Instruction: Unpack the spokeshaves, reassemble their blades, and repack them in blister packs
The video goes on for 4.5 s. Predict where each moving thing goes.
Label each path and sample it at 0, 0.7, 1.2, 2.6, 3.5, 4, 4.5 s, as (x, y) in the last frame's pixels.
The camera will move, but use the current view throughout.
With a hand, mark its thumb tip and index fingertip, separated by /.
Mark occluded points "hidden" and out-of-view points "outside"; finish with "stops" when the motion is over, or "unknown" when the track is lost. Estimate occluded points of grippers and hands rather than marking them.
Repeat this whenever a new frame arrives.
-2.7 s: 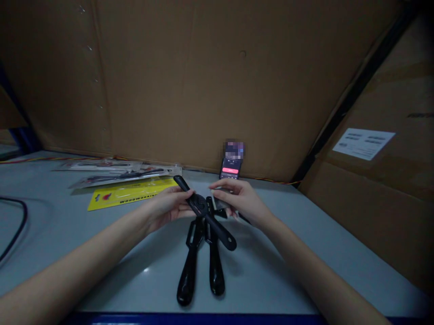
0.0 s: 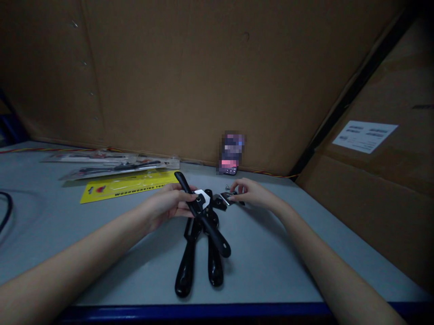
right hand: (230, 199)/(232, 195) (219, 192)/(215, 191) (206, 206)/(209, 204) (207, 207)/(209, 202) (211, 202)/(210, 207) (213, 199)/(209, 189) (218, 185)/(213, 190)

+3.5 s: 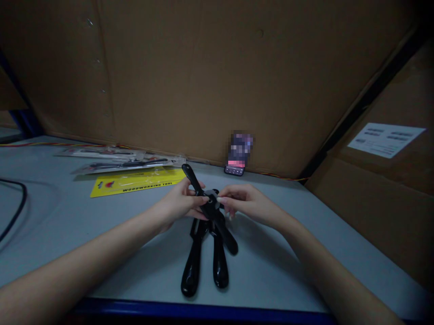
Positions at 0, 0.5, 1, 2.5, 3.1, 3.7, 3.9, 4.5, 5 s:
small silver thumb screw: hidden hidden hidden hidden (220, 193) (208, 197) (208, 197) (215, 193) (213, 193)
right hand: (218, 202)/(217, 206) (221, 198)/(216, 188) (226, 184)/(220, 190) (213, 200)/(214, 197) (220, 187)/(217, 184) (215, 199)/(210, 201) (214, 199)/(211, 203) (216, 196)/(217, 197) (214, 196)/(216, 198)

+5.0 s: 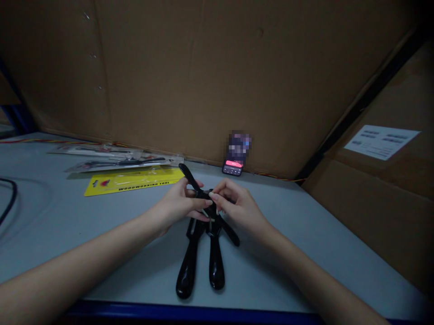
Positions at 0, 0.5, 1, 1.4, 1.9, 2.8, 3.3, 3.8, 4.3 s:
left hand: (212, 202)/(204, 185) (208, 203)/(202, 186) (205, 201)/(199, 184) (209, 204)/(202, 187) (206, 201)/(199, 184) (207, 203)/(201, 185) (206, 199)/(200, 182) stops
right hand: (211, 197)/(214, 199) (208, 200)/(206, 198) (211, 202)/(205, 194) (211, 202)/(204, 200) (213, 199)/(208, 200) (212, 204)/(202, 198) (212, 200)/(214, 201) (215, 201)/(205, 199) (215, 204)/(208, 206)

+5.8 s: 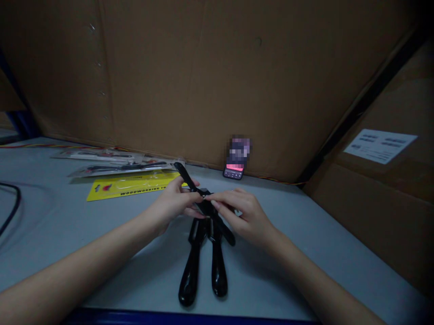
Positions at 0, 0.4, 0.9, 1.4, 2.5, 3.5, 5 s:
black spokeshave: (204, 202) (205, 205) (204, 204) (205, 209) (206, 206) (205, 205) (209, 192)
small silver thumb screw: (206, 198) (208, 198) (207, 199) (208, 202) (210, 202) hidden (216, 185)
left hand: (205, 199)/(199, 184) (206, 201)/(200, 185) (204, 200)/(199, 184) (204, 202)/(201, 186) (207, 202)/(203, 188) (209, 193)/(202, 186) (206, 184)/(203, 180)
right hand: (215, 206)/(205, 205) (218, 204)/(207, 200) (217, 208)/(206, 208) (213, 207)/(210, 202) (214, 204)/(217, 205) (211, 202)/(214, 208) (209, 206)/(215, 177)

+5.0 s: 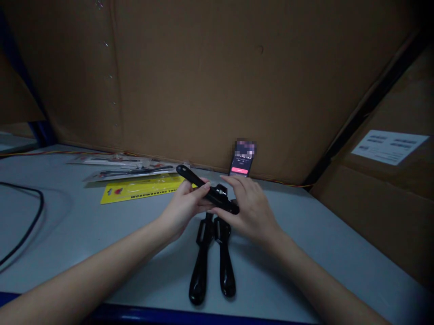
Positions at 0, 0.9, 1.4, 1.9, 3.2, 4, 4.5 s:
black spokeshave: (216, 194) (222, 199) (227, 200) (228, 200) (213, 207) (215, 209) (197, 181)
small black blade cap: (219, 192) hidden hidden hidden hidden hidden (198, 177)
small silver thumb screw: (222, 188) hidden hidden hidden hidden hidden (197, 175)
left hand: (213, 187)/(210, 183) (204, 182)/(204, 191) (208, 186)/(197, 207) (208, 185)/(200, 206) (210, 205)/(199, 220) (218, 206)/(205, 223) (195, 192)/(182, 194)
right hand: (216, 208)/(221, 180) (220, 208)/(222, 183) (218, 211)/(228, 180) (222, 210)/(230, 185) (214, 206)/(222, 208) (220, 204)/(226, 211) (242, 183)/(246, 194)

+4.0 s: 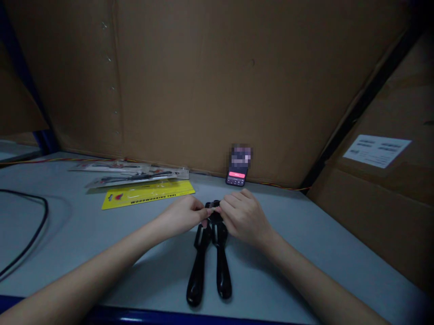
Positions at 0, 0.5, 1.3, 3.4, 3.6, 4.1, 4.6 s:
black spokeshave: (212, 213) (195, 187) (146, 172) (139, 172) (142, 176) (175, 205) (194, 202)
small silver thumb screw: hidden (195, 181) (145, 167) hidden hidden hidden hidden
clear plastic blister shell: (140, 179) (140, 179) hidden (204, 160) (227, 163) (190, 189) (191, 198)
left hand: (215, 211)/(203, 227) (192, 197)/(181, 199) (147, 183)/(139, 182) (130, 184)/(139, 173) (131, 185)/(128, 195) (162, 208)/(155, 213) (187, 199)/(180, 196)
right hand: (217, 208)/(223, 215) (237, 188)/(241, 199) (231, 193)/(235, 200) (235, 176)/(232, 170) (250, 178)/(243, 174) (217, 201)/(207, 196) (204, 232)/(203, 212)

